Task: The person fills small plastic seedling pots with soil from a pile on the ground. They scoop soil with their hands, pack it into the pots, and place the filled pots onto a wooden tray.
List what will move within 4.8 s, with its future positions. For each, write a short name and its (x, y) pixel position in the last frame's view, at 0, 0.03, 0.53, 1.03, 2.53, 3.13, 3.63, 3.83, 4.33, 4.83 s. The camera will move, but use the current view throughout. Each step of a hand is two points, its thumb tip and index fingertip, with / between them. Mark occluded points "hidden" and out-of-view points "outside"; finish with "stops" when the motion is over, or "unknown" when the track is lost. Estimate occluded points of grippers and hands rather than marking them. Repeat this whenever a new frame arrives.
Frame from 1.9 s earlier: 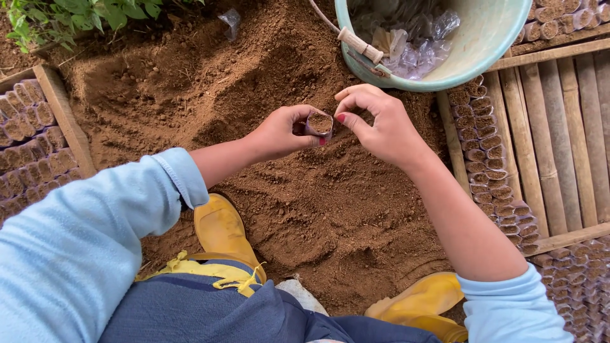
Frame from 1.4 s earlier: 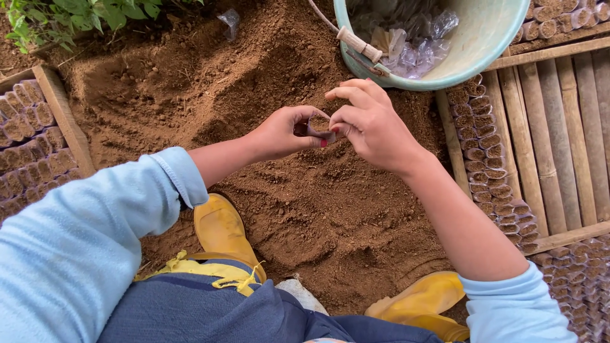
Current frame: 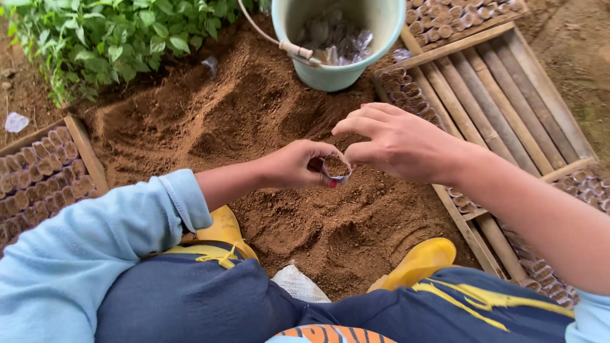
small soil-filled plastic pot: (335, 169) (337, 171) (352, 183) (351, 171) (361, 176) stops
left hand: (340, 186)/(348, 165) (344, 189)/(353, 168) (354, 203)/(358, 181) (361, 188)/(359, 169) (366, 191)/(377, 132) (381, 199)/(390, 147) (367, 192)/(373, 124) (369, 190)/(368, 119) (374, 192)/(369, 122) (372, 192)/(373, 124)
right hand: (361, 154)/(354, 156) (367, 156)/(359, 158) (375, 179)/(373, 176) (349, 166)/(342, 152) (360, 171)/(347, 158) (354, 175)/(348, 152) (358, 161)/(350, 153) (367, 156)/(352, 149) (367, 161)/(350, 148) (363, 164)/(345, 148)

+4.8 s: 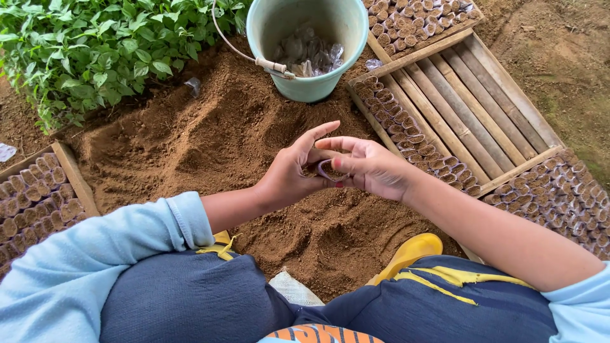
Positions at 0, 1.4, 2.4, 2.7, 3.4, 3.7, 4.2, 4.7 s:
small soil-filled plastic pot: (331, 169) (332, 185) (321, 169) (322, 172) (323, 176) (322, 176) (327, 171) (329, 158)
left hand: (343, 185)/(339, 122) (344, 198)/(359, 149) (334, 188)/(329, 117) (333, 193)/(330, 121) (328, 191)/(329, 122) (328, 188)/(331, 124) (330, 183)/(330, 121) (331, 168)/(333, 110)
right hand: (332, 159)/(318, 148) (324, 184)/(316, 175) (342, 170)/(332, 164) (346, 171)/(343, 172) (337, 171)/(340, 164) (314, 171)/(325, 146) (317, 159)/(324, 150) (325, 138)/(324, 139)

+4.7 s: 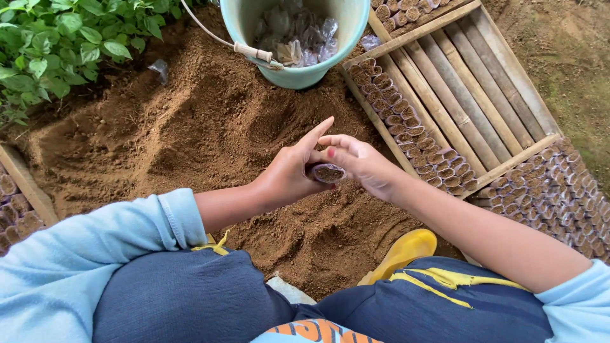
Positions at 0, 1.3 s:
small soil-filled plastic pot: (327, 173) (445, 146)
left hand: (330, 186)/(332, 118) (365, 213)/(391, 184)
right hand: (322, 153)/(319, 145) (441, 147)/(437, 141)

